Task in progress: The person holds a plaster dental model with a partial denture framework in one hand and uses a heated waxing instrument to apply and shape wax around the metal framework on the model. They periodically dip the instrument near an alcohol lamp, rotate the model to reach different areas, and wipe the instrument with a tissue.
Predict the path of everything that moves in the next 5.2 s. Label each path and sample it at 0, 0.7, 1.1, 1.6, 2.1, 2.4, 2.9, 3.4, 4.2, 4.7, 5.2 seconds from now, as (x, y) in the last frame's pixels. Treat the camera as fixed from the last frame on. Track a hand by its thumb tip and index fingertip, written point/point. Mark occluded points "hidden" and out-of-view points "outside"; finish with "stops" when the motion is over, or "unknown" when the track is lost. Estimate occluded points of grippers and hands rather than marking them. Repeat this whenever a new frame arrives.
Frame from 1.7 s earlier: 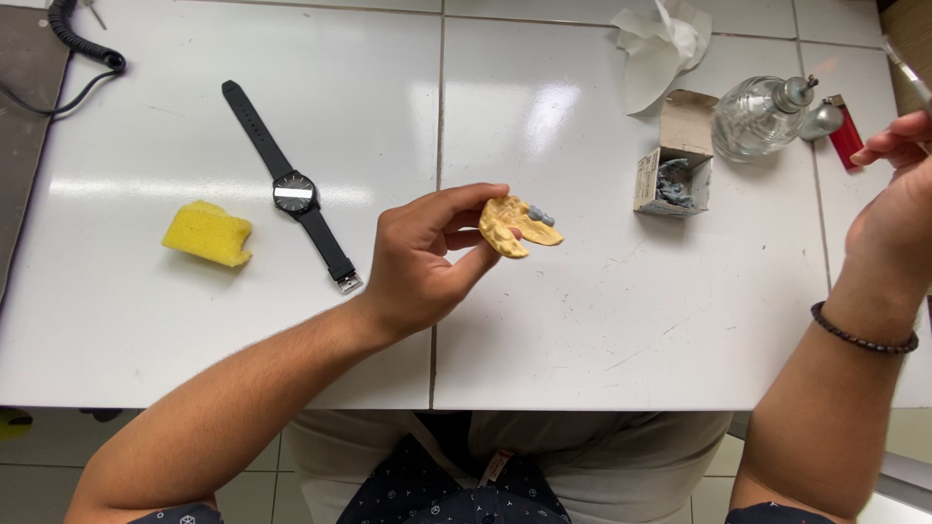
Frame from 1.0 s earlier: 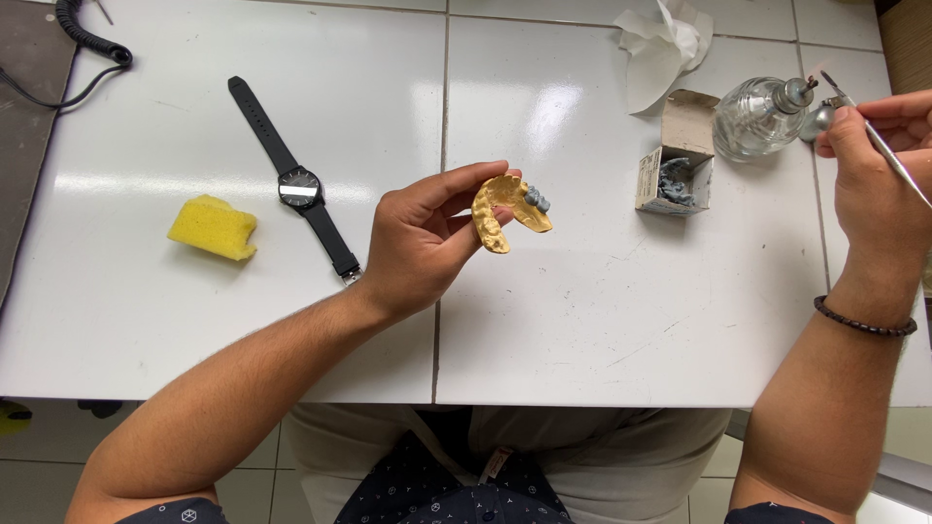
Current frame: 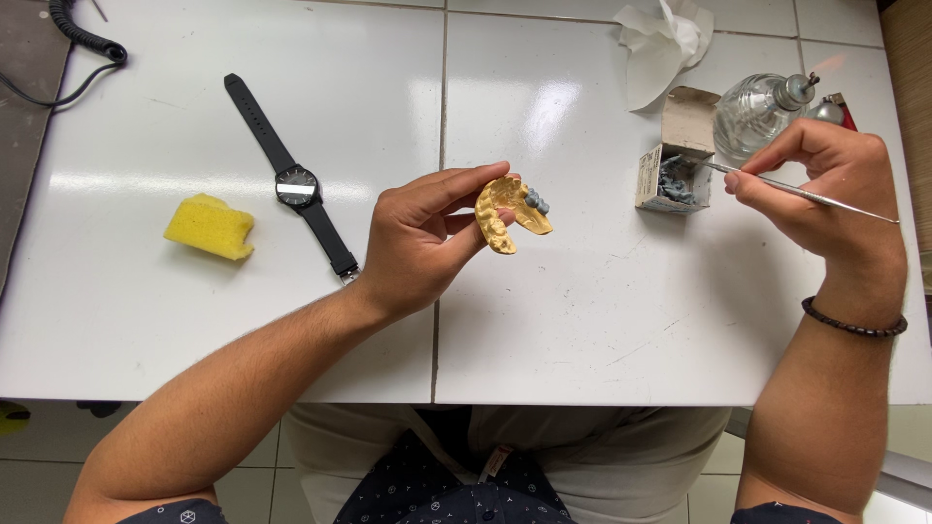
yellow plaster dental model: (508, 207) (508, 207) (508, 225) (522, 252) stops
metal waxing instrument: (794, 191) (803, 191) (705, 258) (673, 290) (673, 296) (669, 299) (669, 298) (676, 297) (673, 303) stops
left hand: (504, 218)/(513, 171) (503, 217)/(511, 169) (510, 220)/(529, 161) (515, 242)/(552, 192) (518, 248)/(557, 196) stops
right hand: (738, 172)/(764, 175) (738, 168)/(764, 170) (649, 240)/(663, 241) (592, 269)/(623, 285) (585, 278)/(613, 288) (583, 277)/(612, 292) (582, 280)/(614, 292) (587, 275)/(618, 290) (585, 280)/(614, 296) stops

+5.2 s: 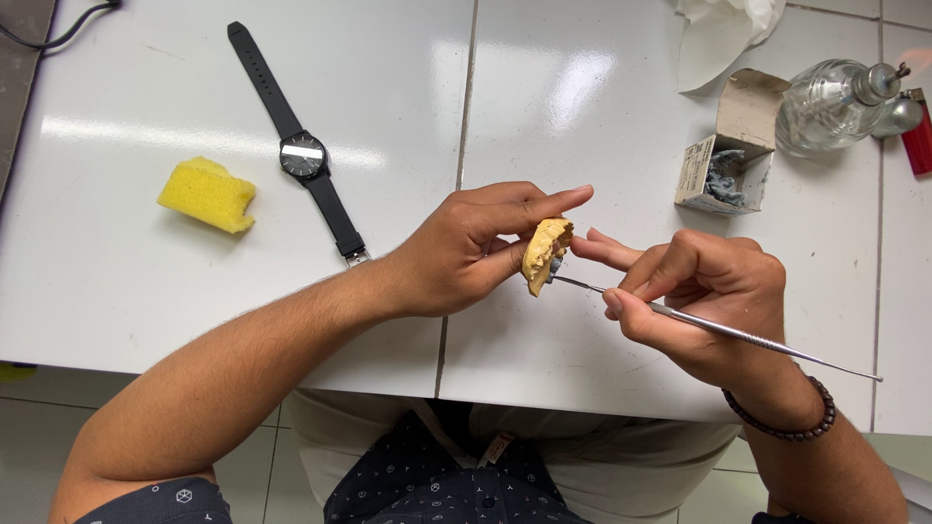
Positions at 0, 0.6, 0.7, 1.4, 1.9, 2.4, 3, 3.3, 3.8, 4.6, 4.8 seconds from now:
yellow plaster dental model: (546, 255) (547, 253) (547, 255) (548, 255) (547, 256) (523, 224) (502, 193) stops
metal waxing instrument: (714, 326) (716, 325) (717, 327) (712, 327) (714, 328) (845, 235) outside outside outside stops
left hand: (544, 245)/(592, 195) (544, 245)/(594, 195) (544, 246)/(593, 196) (547, 247)/(595, 196) (545, 249)/(594, 198) (533, 217)/(569, 161) (516, 182)/(547, 168) (513, 177)/(542, 163) (516, 182)/(545, 163) stops
right hand: (614, 287)/(644, 308) (618, 286)/(646, 306) (618, 287)/(648, 308) (613, 289)/(644, 310) (619, 290)/(647, 306) outside/(924, 130) (931, 129)/outside outside outside stops

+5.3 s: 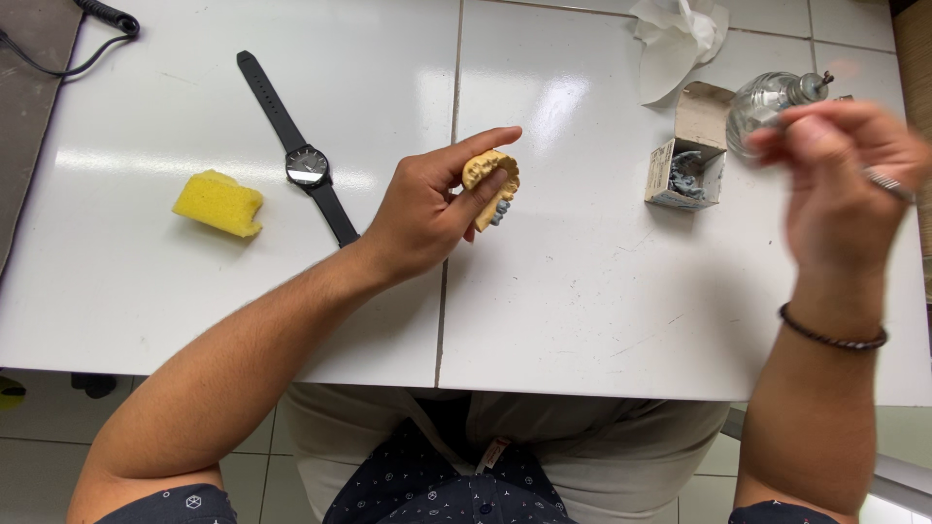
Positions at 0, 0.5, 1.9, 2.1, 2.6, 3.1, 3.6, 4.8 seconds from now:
yellow plaster dental model: (492, 186) (522, 224) (525, 228) stops
metal waxing instrument: (874, 178) (666, 274) (659, 289) (660, 289) (656, 291) (656, 292) (662, 292) (658, 305)
left hand: (505, 181)/(522, 137) (522, 211)/(556, 159) (531, 221)/(562, 166) (531, 221)/(562, 167) (530, 223)/(561, 169) (528, 223)/(561, 170) (530, 225)/(561, 169) (538, 222)/(561, 198)
right hand: (804, 138)/(793, 132) (594, 253)/(622, 263) (582, 260)/(606, 276) (584, 262)/(608, 276) (580, 264)/(603, 278) (581, 263)/(604, 278) (584, 262)/(607, 277) (583, 282)/(596, 280)

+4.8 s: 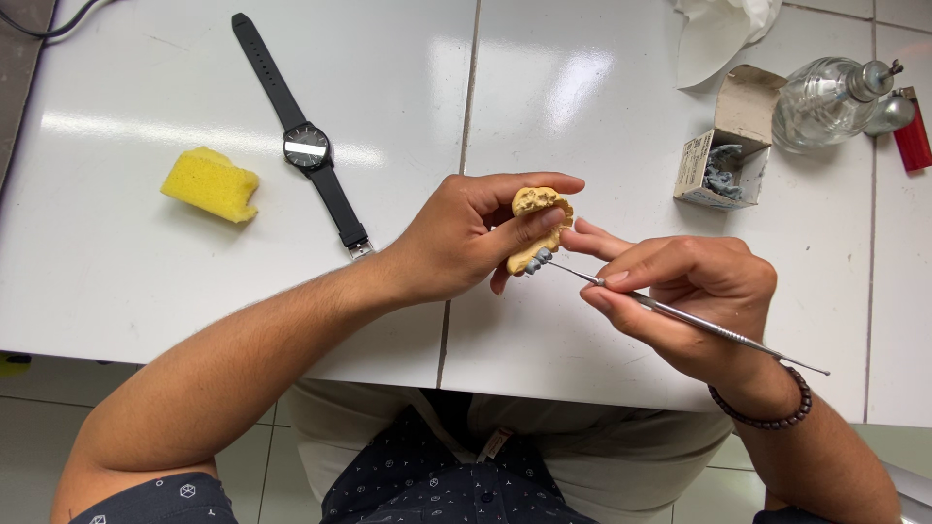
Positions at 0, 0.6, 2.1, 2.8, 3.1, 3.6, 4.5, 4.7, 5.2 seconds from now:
metal waxing instrument: (684, 317) (682, 315) (715, 317) (705, 317) (697, 320) (684, 319) (680, 323) (682, 324) (729, 308)
left hand: (557, 219)/(583, 192) (561, 235)/(586, 202) (560, 238)/(584, 221) (556, 223)/(584, 187) (548, 214)/(569, 181) (552, 230)/(578, 191) (553, 235)/(579, 194) (555, 234)/(580, 194) (547, 209)/(552, 176)
right hand: (603, 286)/(617, 286) (599, 284)/(620, 299) (637, 285)/(662, 299) (627, 277)/(647, 285) (620, 279)/(641, 289) (606, 274)/(626, 289) (595, 274)/(615, 287) (598, 274)/(618, 289) (656, 256)/(675, 260)

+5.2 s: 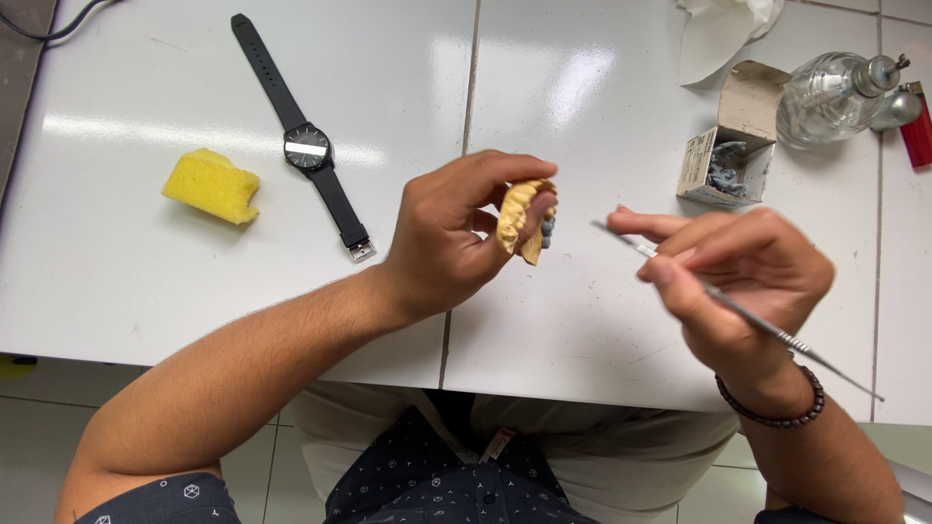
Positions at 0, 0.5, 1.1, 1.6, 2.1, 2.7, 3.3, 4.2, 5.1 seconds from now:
yellow plaster dental model: (526, 218) (511, 253) (520, 237) (510, 233) (519, 266) (510, 255) (537, 234) (549, 229) (544, 211)
metal waxing instrument: (732, 306) (693, 305) (681, 308) (690, 287) (683, 293) (655, 279) (683, 275) (681, 269) (659, 249)
left hand: (548, 206)/(553, 174) (534, 218)/(499, 201) (536, 209)/(509, 191) (535, 213)/(510, 187) (563, 252)/(548, 204) (539, 217)/(538, 182) (561, 259)/(550, 171) (554, 288)/(575, 185) (548, 261)/(557, 184)
right hand: (658, 253)/(677, 257) (618, 272)/(634, 262) (608, 274)/(622, 264) (591, 272)/(605, 238) (580, 263)/(608, 247) (567, 275)/(557, 232) (570, 272)/(573, 225) (582, 246)/(596, 207) (573, 227)/(582, 194)

